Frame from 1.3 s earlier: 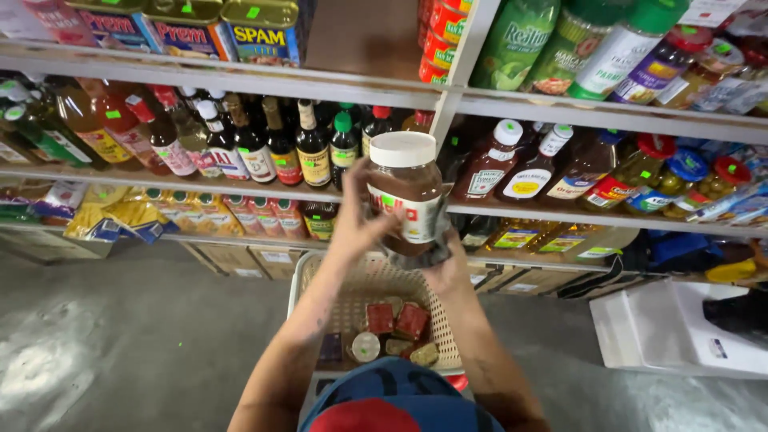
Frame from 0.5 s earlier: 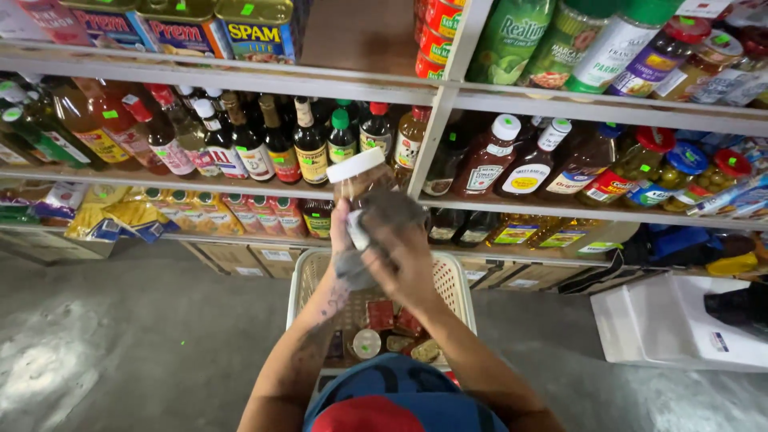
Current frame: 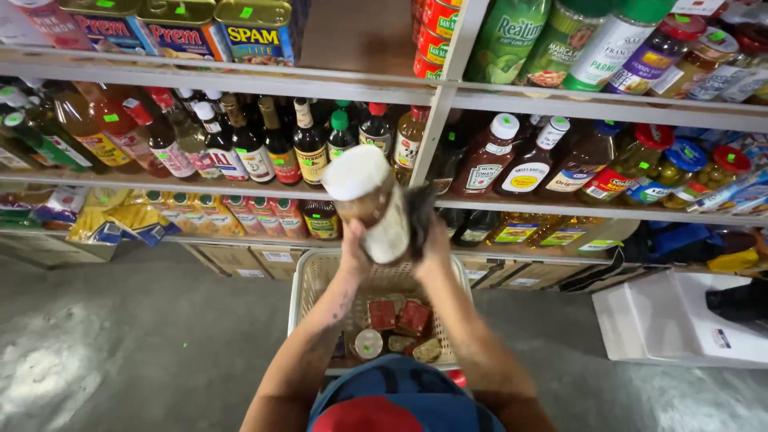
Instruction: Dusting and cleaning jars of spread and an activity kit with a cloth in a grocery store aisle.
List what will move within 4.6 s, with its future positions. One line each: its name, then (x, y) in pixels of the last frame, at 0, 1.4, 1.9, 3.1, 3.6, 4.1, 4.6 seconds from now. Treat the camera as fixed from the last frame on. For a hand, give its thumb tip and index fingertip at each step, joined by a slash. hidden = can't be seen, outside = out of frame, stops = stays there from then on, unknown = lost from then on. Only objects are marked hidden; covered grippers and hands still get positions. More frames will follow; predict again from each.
Nutella jar with white lid: (372, 206) (363, 198) (382, 218) (384, 184) (389, 220) (406, 233) (417, 235)
dark grey cloth: (420, 218) (400, 221) (417, 228) (414, 215) (471, 156) (421, 171) (406, 187)
left hand: (363, 211)/(362, 192) (323, 180)/(368, 174) (351, 197)/(384, 195) (367, 187)/(359, 167) (376, 210)/(377, 201) (418, 245)/(396, 219) (419, 259)/(400, 213)
right hand: (424, 208)/(410, 202) (407, 248)/(399, 220) (402, 209)/(408, 182) (400, 243)/(407, 234) (514, 179)/(494, 155) (424, 152)/(425, 149) (433, 158)/(421, 161)

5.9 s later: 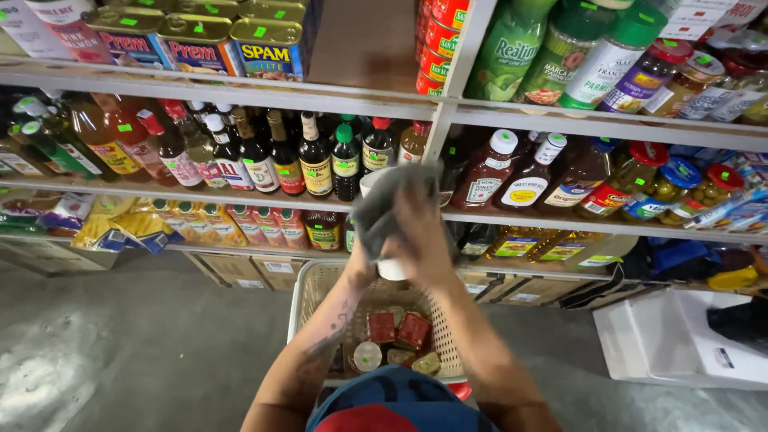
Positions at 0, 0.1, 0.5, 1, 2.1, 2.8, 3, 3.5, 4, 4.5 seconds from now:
Nutella jar with white lid: (391, 228) (393, 228) (363, 206) (344, 194) (359, 208) (366, 206) (388, 190) (381, 172) (380, 187) (386, 193)
dark grey cloth: (390, 206) (406, 180) (419, 220) (428, 235) (392, 210) (408, 224) (431, 227) (426, 187) (417, 185) (425, 240)
left hand: (365, 195)/(390, 191) (357, 193)/(394, 190) (319, 206)/(350, 182) (296, 196)/(328, 170) (329, 197)/(369, 181) (322, 174)/(360, 169) (341, 168)/(357, 176) (353, 177)/(378, 173) (339, 175)/(387, 185) (327, 162)/(385, 170)
right hand: (383, 241)/(393, 182) (417, 202)/(418, 150) (410, 223)/(403, 208) (419, 233)/(426, 218) (358, 260)/(360, 204) (395, 221)/(414, 189) (399, 228)/(441, 187) (393, 222)/(400, 183) (390, 215)/(403, 192) (415, 248)/(421, 187)

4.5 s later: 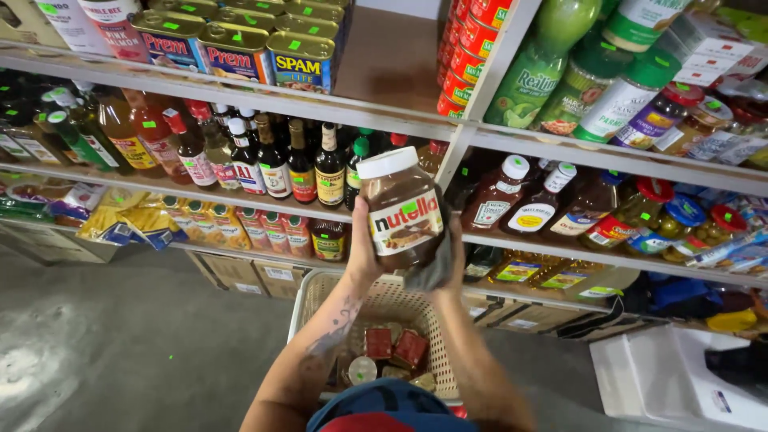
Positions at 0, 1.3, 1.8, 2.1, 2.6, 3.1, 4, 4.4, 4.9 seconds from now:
Nutella jar with white lid: (402, 210) outside outside outside outside outside outside outside outside
dark grey cloth: (436, 258) outside outside outside outside outside outside outside outside
left hand: (349, 176)/(401, 188) outside outside outside outside outside outside outside outside
right hand: (427, 265)/(435, 207) outside outside outside outside outside outside outside outside

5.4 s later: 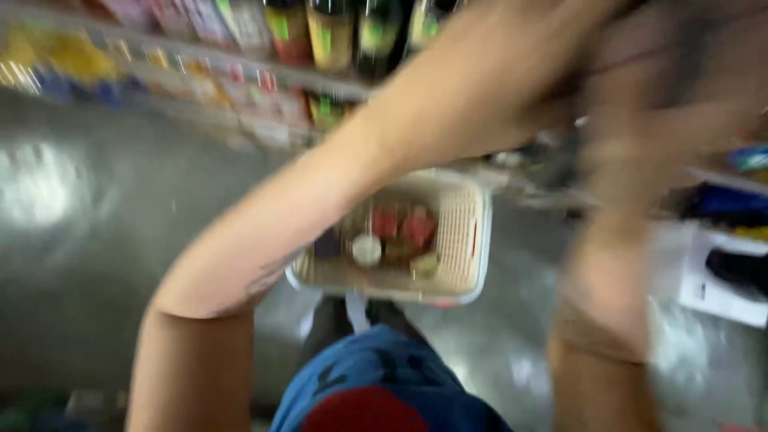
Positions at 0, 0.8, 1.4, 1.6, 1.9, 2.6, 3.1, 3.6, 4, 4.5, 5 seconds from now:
Nutella jar with white lid: (365, 250) (351, 235) (385, 206) (425, 154) (462, 167) (469, 173) (468, 165) (468, 145) (471, 157) (462, 167) (461, 169)
dark grey cloth: (672, 60) (376, 257) (424, 239) (502, 204) (518, 267) (544, 244) (549, 239) (488, 227) (471, 232) (493, 230) (499, 231)
small green price sticker: hidden hidden hidden (450, 175) (450, 175) (486, 189) hidden hidden hidden (457, 165) (465, 178)
left hand: (509, 122)/(559, 21) (342, 248)/(338, 246) (388, 232)/(377, 179) (426, 192)/(402, 116) (457, 193)/(434, 110) (463, 201)/(455, 121) (466, 208)/(447, 123) (482, 160)/(433, 100) (480, 163)/(438, 108) (464, 157)/(433, 114) (474, 181)/(438, 117)
right hand: (573, 70)/(619, 13) (348, 263)/(348, 240) (392, 231)/(383, 180) (478, 154)/(479, 142) (523, 187)/(502, 184) (494, 194)/(507, 193) (509, 184)/(516, 183) (477, 186)/(489, 177) (468, 177)/(479, 175) (466, 175)/(496, 161) (492, 179)/(497, 154)

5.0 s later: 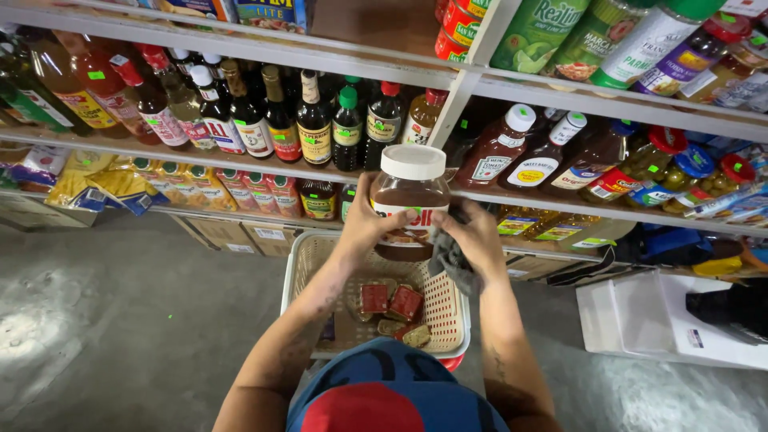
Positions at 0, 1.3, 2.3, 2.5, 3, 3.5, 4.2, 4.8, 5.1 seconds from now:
Nutella jar with white lid: (408, 202) (400, 200) (400, 185) (410, 174) (398, 198) (371, 162) (398, 204) (392, 183) (403, 180)
dark grey cloth: (455, 257) (387, 201) (434, 250) (440, 222) (402, 246) (376, 254) (435, 199) (429, 249) (428, 191)
small green price sticker: (414, 211) hidden (415, 190) stops
left hand: (422, 213)/(391, 176) (418, 218)/(378, 180) (410, 188)/(369, 146) (432, 187)/(376, 127) (391, 182)/(408, 165) (351, 181)/(377, 158) (391, 199)/(373, 172) (380, 191)/(373, 158) (419, 192)/(388, 159)
right hand: (438, 213)/(441, 198) (379, 208)/(373, 184) (441, 215)/(415, 210) (440, 197)/(433, 172) (393, 232)/(398, 184) (415, 228)/(428, 196) (425, 132)/(427, 147) (436, 189)/(414, 192) (424, 191)/(441, 164)

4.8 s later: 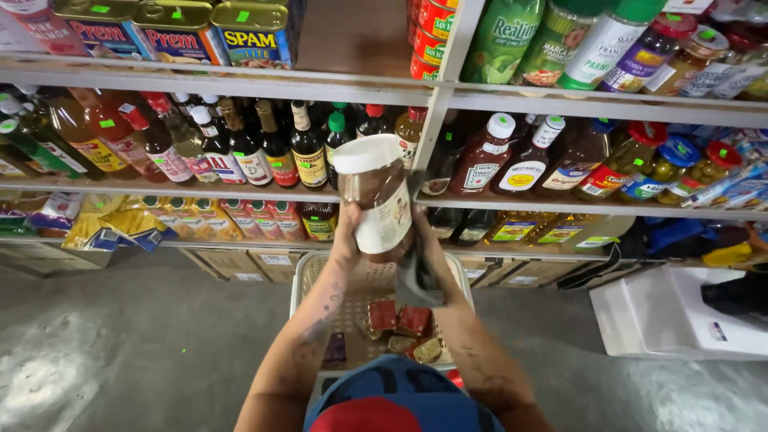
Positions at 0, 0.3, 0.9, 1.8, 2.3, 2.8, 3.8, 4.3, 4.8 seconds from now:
Nutella jar with white lid: (377, 199) (387, 195) (426, 194) (389, 211) (403, 207) (403, 241) (381, 194) (377, 192) (385, 196)
dark grey cloth: (418, 258) (411, 204) (419, 269) (390, 202) (439, 246) (397, 205) (404, 222) (429, 210) (427, 236)
left hand: (366, 208)/(358, 178) (402, 205)/(372, 177) (403, 214)/(377, 160) (377, 209)/(380, 204) (410, 201)/(399, 191) (414, 237)/(396, 215) (365, 190)/(355, 184) (352, 189)/(361, 190) (350, 184)/(365, 183)
right hand: (417, 200)/(399, 206) (407, 204)/(421, 178) (446, 226)/(444, 215) (390, 212)/(409, 175) (456, 181)/(441, 194) (379, 216)/(372, 209) (391, 228)/(410, 214) (423, 225)/(428, 205) (437, 204)/(427, 192)

